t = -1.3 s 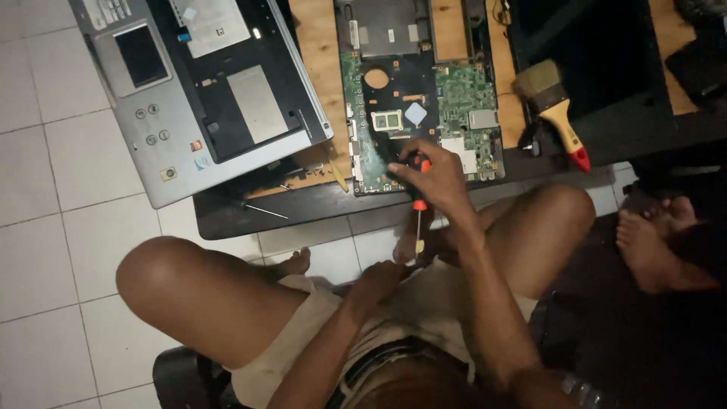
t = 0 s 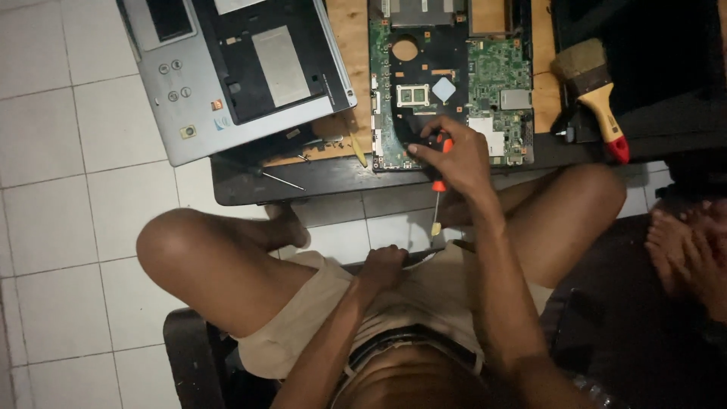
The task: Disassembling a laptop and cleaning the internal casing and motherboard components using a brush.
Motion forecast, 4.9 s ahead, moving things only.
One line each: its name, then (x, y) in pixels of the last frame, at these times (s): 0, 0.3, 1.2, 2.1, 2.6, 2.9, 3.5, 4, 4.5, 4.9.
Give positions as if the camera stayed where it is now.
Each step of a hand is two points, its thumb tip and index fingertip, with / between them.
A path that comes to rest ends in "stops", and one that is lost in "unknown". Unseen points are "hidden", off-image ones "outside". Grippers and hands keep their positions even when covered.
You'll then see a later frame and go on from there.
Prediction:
orange and black screwdriver: (438, 186) (439, 185) (441, 182) (440, 184) (443, 187) (510, 161) (570, 158) (552, 121) (526, 123) (520, 122)
left hand: (403, 270)/(401, 261) (408, 270)/(403, 266) (395, 192)/(396, 197) (372, 168)/(370, 147) (376, 176)/(375, 152) (383, 173)/(383, 151) (384, 171)/(390, 158) (444, 151)/(445, 106) (449, 150)/(444, 111) (444, 151)/(444, 117)
right hand: (411, 152)/(424, 137) (411, 148)/(425, 134) (416, 144)/(422, 131) (425, 142)/(431, 129) (430, 142)/(435, 136) (497, 99)/(491, 100) (541, 103)/(519, 77) (515, 74)/(490, 61) (494, 76)/(475, 68) (490, 73)/(472, 65)

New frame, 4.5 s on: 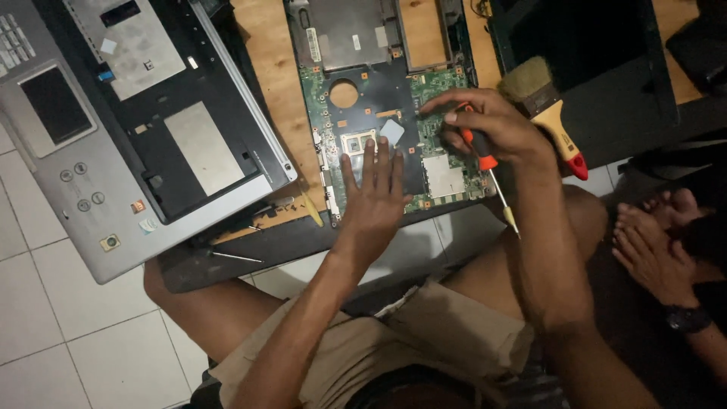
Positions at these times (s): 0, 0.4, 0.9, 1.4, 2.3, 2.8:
orange and black screwdriver: (487, 162) (480, 162) (478, 161) (476, 163) (568, 138) (563, 131)
left hand: (413, 195)/(401, 155) (408, 195)/(402, 161) (399, 195)/(401, 164) (379, 172)/(384, 161) (346, 169)/(347, 161) (352, 171)/(352, 165)
right hand: (446, 118)/(425, 109) (442, 116)/(422, 106) (440, 115)/(421, 105) (441, 117)/(422, 107) (567, 59)/(531, 58) (569, 56)/(545, 60)

